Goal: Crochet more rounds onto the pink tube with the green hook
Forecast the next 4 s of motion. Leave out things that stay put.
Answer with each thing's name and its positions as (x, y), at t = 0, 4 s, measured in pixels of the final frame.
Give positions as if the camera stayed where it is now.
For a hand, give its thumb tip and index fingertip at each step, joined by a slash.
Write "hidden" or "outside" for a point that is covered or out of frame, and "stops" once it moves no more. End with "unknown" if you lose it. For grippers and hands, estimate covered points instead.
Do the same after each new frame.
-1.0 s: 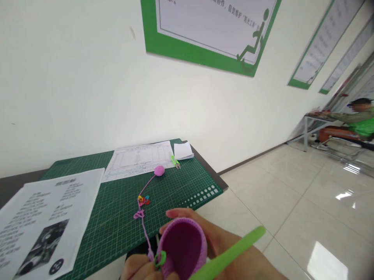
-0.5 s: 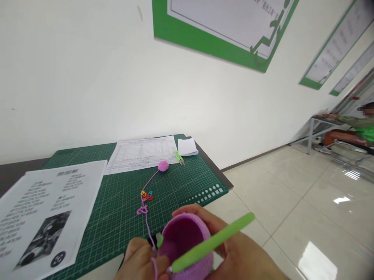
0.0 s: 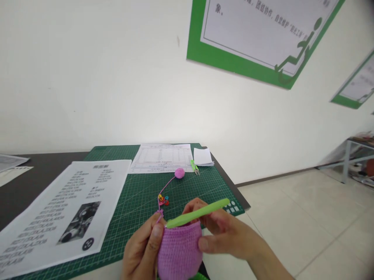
pink crocheted tube: (179, 250) (168, 242)
green crochet hook: (194, 215) (178, 236)
left hand: (160, 224)/(163, 216) (163, 238)/(151, 193)
right hand: (200, 257)/(191, 228) (173, 222)/(174, 245)

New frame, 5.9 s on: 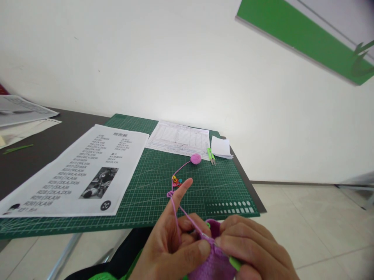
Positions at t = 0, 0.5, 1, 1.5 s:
pink crocheted tube: (213, 261) (224, 267) (226, 261) (230, 263)
green crochet hook: (234, 262) (250, 274) outside (262, 267)
left hand: (212, 239)/(187, 186) (214, 247)/(190, 187) (220, 244)/(193, 185) (225, 247)/(197, 185)

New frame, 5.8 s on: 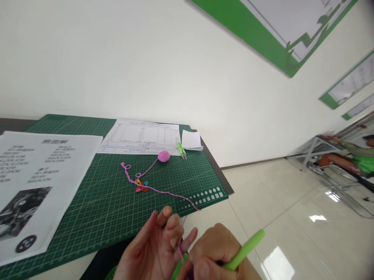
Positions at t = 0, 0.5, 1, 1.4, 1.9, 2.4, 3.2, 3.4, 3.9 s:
pink crocheted tube: hidden (204, 262) (196, 250) (192, 241) (196, 248) (199, 250) outside outside outside
green crochet hook: (237, 259) (241, 250) (233, 261) (225, 267) (233, 255) (237, 276) outside outside outside
right hand: (196, 268)/outside (210, 228)/(200, 256) (204, 221)/(194, 242) (204, 229)/(197, 248) (204, 227)/(204, 252) (214, 260)/(201, 257) outside (286, 279)/outside outside/(229, 266)

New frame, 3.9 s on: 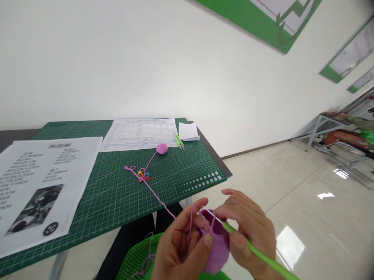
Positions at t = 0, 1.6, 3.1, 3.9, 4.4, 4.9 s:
pink crocheted tube: (214, 245) (234, 243) (242, 258) (225, 255) (217, 253) (223, 257)
green crochet hook: (251, 247) (265, 221) (293, 240) (251, 261) (254, 263) (291, 271)
right hand: (234, 238)/(217, 227) (235, 203)/(229, 231) (256, 234)/(242, 256) (216, 226)/(221, 240) (249, 274)/(215, 242) (258, 248)/(247, 267)

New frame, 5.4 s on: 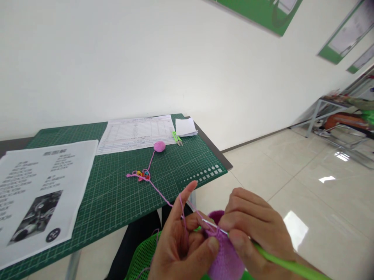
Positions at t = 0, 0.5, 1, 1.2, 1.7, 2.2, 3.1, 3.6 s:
pink crocheted tube: (224, 250) (209, 218) (212, 225) (207, 217) (225, 256) (226, 249) (210, 228) (218, 206)
green crochet hook: (263, 252) (244, 245) (259, 244) (241, 248) (276, 236) (266, 223) (256, 236) (263, 210)
left hand: (215, 232)/(192, 184) (215, 217)/(171, 186) (214, 217)/(171, 184) (211, 219)/(176, 185) (213, 246)/(199, 189) (217, 248)/(201, 190) (194, 205)/(189, 189) (192, 209)/(194, 195)
right hand: (233, 225)/(226, 239) (222, 213)/(223, 236) (214, 207)/(223, 233) (226, 223)/(215, 233) (241, 223)/(248, 250) (251, 214)/(251, 243) (233, 212)/(216, 224) (235, 192)/(227, 214)

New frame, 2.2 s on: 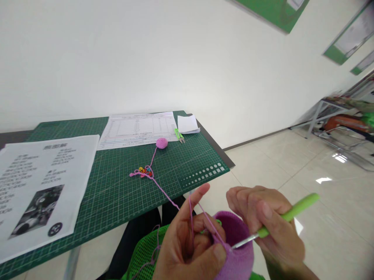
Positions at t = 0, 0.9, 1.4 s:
pink crocheted tube: (234, 247) (217, 226) (224, 204)
green crochet hook: (277, 222) (265, 235) (272, 209)
left hand: (226, 246)/(206, 188) (201, 203)/(194, 186) (198, 206)/(199, 193)
right hand: (263, 213)/(260, 242) (241, 210)/(222, 222) (243, 190)/(233, 213)

